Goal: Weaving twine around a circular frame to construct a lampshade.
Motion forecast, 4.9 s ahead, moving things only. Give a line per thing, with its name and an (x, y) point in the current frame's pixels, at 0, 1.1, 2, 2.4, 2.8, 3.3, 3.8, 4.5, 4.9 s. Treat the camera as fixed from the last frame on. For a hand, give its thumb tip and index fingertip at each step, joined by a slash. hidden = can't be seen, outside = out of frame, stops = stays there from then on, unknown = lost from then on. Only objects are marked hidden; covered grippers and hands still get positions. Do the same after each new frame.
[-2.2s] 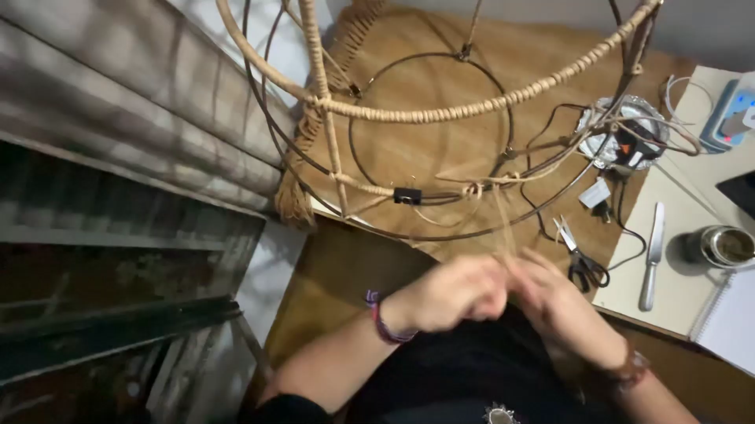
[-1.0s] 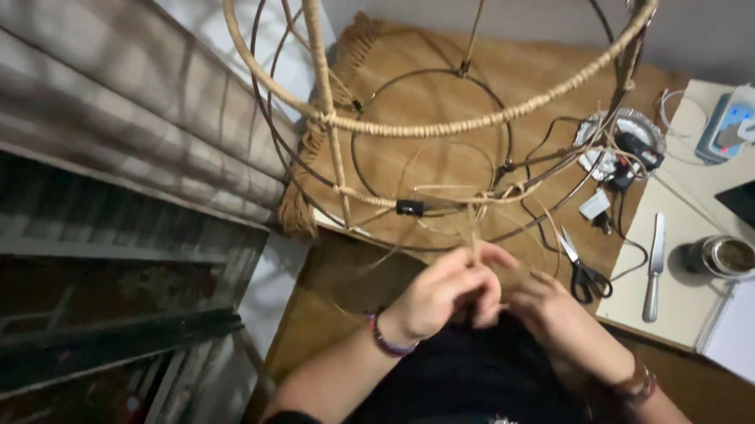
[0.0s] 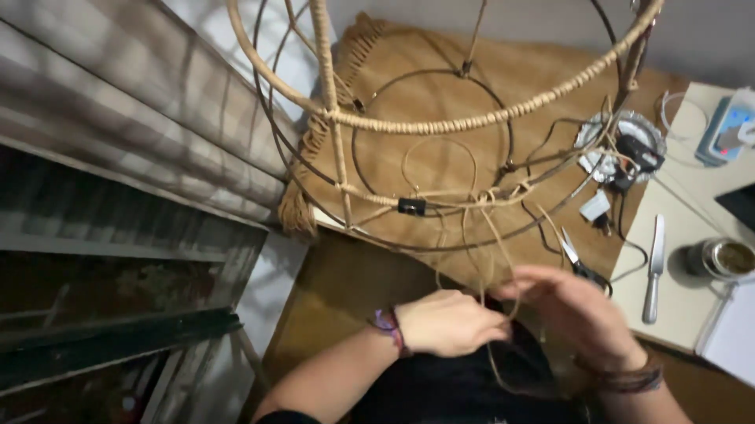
tan twine strand: (495, 259) (491, 206) (506, 185) (528, 201) (545, 215) (537, 225) (496, 241) (492, 231) (489, 239)
left hand: (504, 334)/(503, 337) (465, 218)/(477, 212) (492, 211)/(518, 205) (519, 233)/(540, 213) (495, 287)/(494, 287) (489, 297)/(514, 282) (488, 265)/(526, 240) (489, 307)/(522, 301) (488, 290)/(527, 269)
right hand: (559, 285)/(513, 272) (520, 270)/(519, 259) (590, 234)/(578, 222) (571, 242)/(557, 260) (591, 246)/(548, 262) (565, 256)/(560, 300) (508, 324)/(507, 320) (552, 301)/(520, 311) (521, 324)/(506, 329)

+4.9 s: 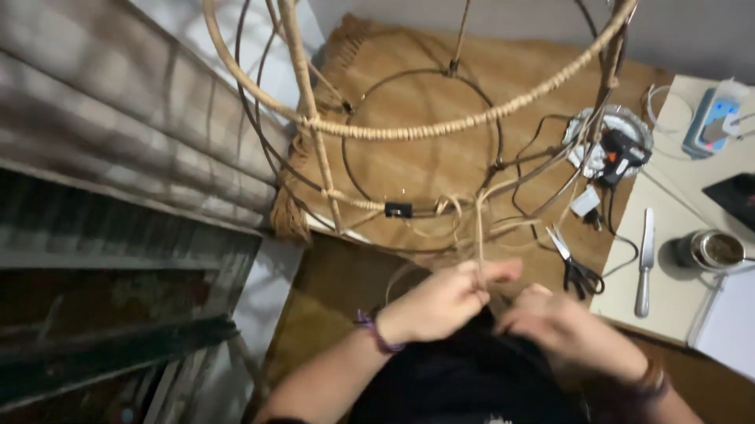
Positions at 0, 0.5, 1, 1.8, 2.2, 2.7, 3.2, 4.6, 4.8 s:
tan twine strand: (480, 241) (485, 231) (481, 256) (490, 258) (487, 244) (497, 271) (486, 246) (493, 260) (518, 243)
left hand: (479, 294)/(518, 271) (488, 280)/(485, 312) (500, 369)/(510, 369) (502, 344)/(499, 346) (494, 322)/(530, 324) (582, 183)/(593, 145) (509, 306)/(546, 271) (484, 301)/(517, 282) (496, 318)/(527, 325)
right hand: (514, 326)/(498, 332) (504, 313)/(487, 313) (554, 303)/(509, 278) (548, 300)/(514, 284) (580, 281)/(544, 261) (529, 285)/(523, 267) (559, 316)/(549, 324) (529, 328)/(517, 332) (517, 318)/(507, 304)

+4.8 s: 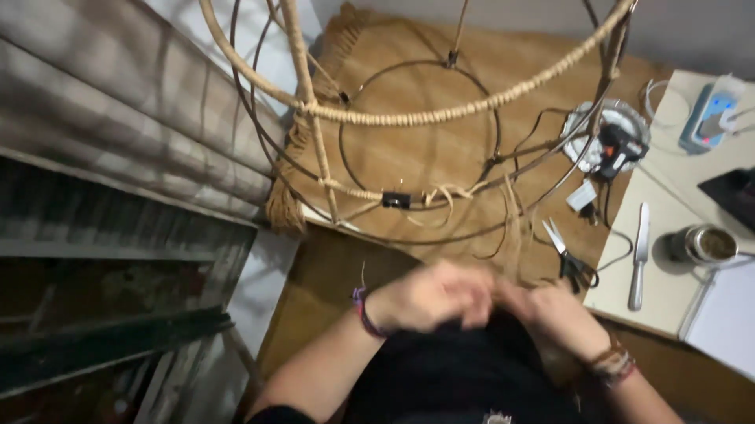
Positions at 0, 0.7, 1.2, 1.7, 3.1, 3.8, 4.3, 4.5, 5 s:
tan twine strand: (511, 236) (488, 228) (491, 204) (480, 268) (585, 185) (525, 227) (470, 229) (498, 230) (500, 225)
left hand: (488, 310)/(519, 316) (476, 258)/(505, 268) (485, 280)/(515, 270) (490, 187)/(479, 178) (446, 194)/(439, 195) (526, 215)/(544, 217) (495, 257)/(475, 254) (528, 316)/(501, 309) (506, 322)/(505, 346)
right hand: (509, 311)/(499, 297) (503, 310)/(499, 300) (507, 297)/(485, 273) (506, 282)/(489, 273) (613, 274)/(605, 273) (530, 297)/(515, 296) (496, 278)/(496, 267) (511, 256)/(496, 260) (494, 295)/(474, 261)

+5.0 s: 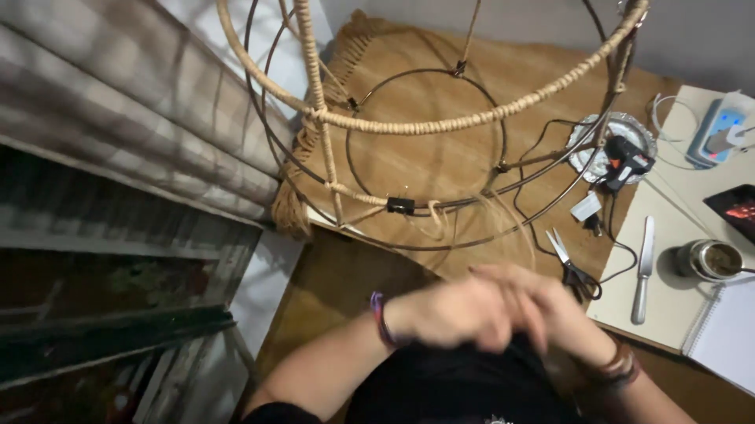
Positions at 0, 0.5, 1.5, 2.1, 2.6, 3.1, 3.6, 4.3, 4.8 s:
tan twine strand: (507, 236) (509, 248) (487, 242) (522, 249) (504, 224) (486, 237) (496, 235) (477, 244) (475, 232)
left hand: (511, 332)/(509, 356) (487, 367)/(502, 357) (493, 315)/(536, 274) (527, 347)/(528, 365) (472, 323)/(478, 321) (504, 306)/(535, 283) (491, 290)/(511, 279) (473, 285)/(500, 282) (518, 298)/(526, 299)
right hand: (499, 305)/(480, 271) (547, 278)/(497, 264) (525, 340)/(514, 348) (532, 323)/(491, 293) (581, 304)/(571, 336) (505, 318)/(491, 308) (501, 309)/(482, 308) (535, 302)/(515, 309) (611, 221)/(523, 221)

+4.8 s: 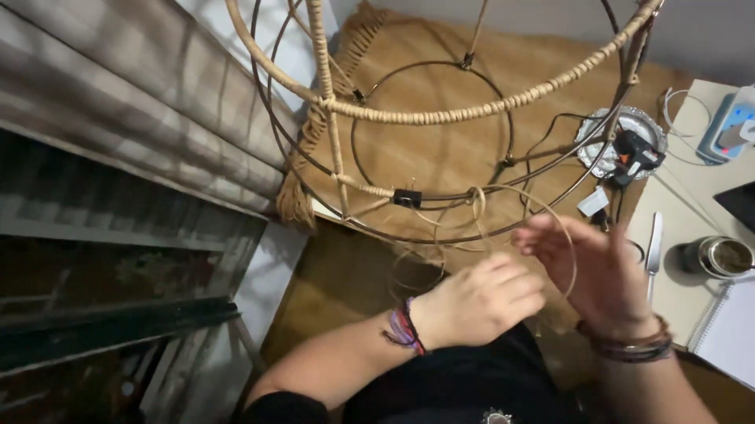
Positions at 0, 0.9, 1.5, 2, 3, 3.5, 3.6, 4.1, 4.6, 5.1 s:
tan twine strand: (484, 233) (502, 291) (482, 252) (521, 246) (510, 252) (502, 232) (484, 250) (504, 256) (510, 255) (503, 248)
left hand: (526, 300)/(534, 301) (484, 196)/(452, 193) (449, 190)/(447, 206) (512, 180)/(516, 184) (496, 364)/(493, 368) (474, 337)/(483, 339) (489, 308)/(526, 288) (473, 268)/(482, 269) (491, 343)/(477, 342) (502, 349)/(503, 351)
right hand: (623, 224)/(533, 223) (610, 265)/(584, 262) (591, 260)/(565, 260) (587, 260)/(562, 260) (549, 291)/(514, 290) (562, 297)/(523, 298) (528, 314)/(518, 329) (556, 310)/(539, 327) (542, 284)/(514, 287) (539, 287)/(498, 290)

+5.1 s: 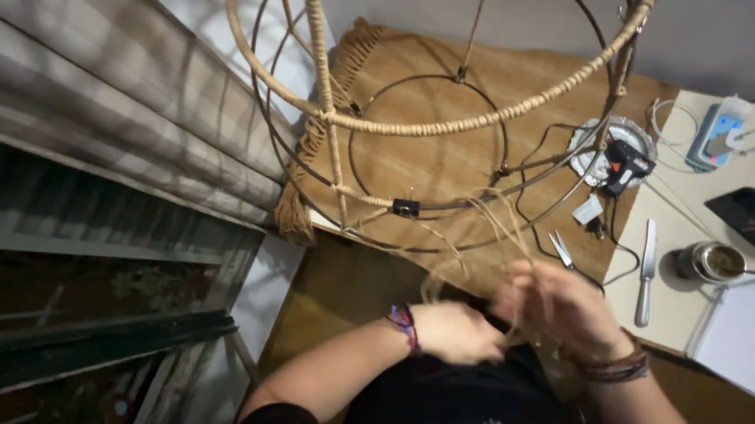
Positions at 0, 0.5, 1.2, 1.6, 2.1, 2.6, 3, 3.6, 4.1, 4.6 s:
tan twine strand: (501, 250) (487, 255) (498, 246) (501, 250) (503, 257) (501, 253) (492, 246) (480, 261) (473, 248) (467, 248)
left hand: (503, 350)/(504, 353) (488, 345)/(496, 335) (501, 278)/(516, 298) (500, 284)/(530, 266) (510, 292)/(537, 265) (504, 275)/(531, 265) (500, 282)/(529, 272) (477, 322)/(474, 327) (449, 306)/(461, 311) (460, 303)/(458, 300)
right hand: (538, 287)/(498, 291) (553, 308)/(516, 310) (518, 321)/(498, 298) (502, 328)/(506, 334) (514, 328)/(510, 332) (506, 333)/(500, 332) (515, 327)/(505, 333) (555, 296)/(530, 285) (545, 294)/(513, 282) (528, 297)/(508, 302)

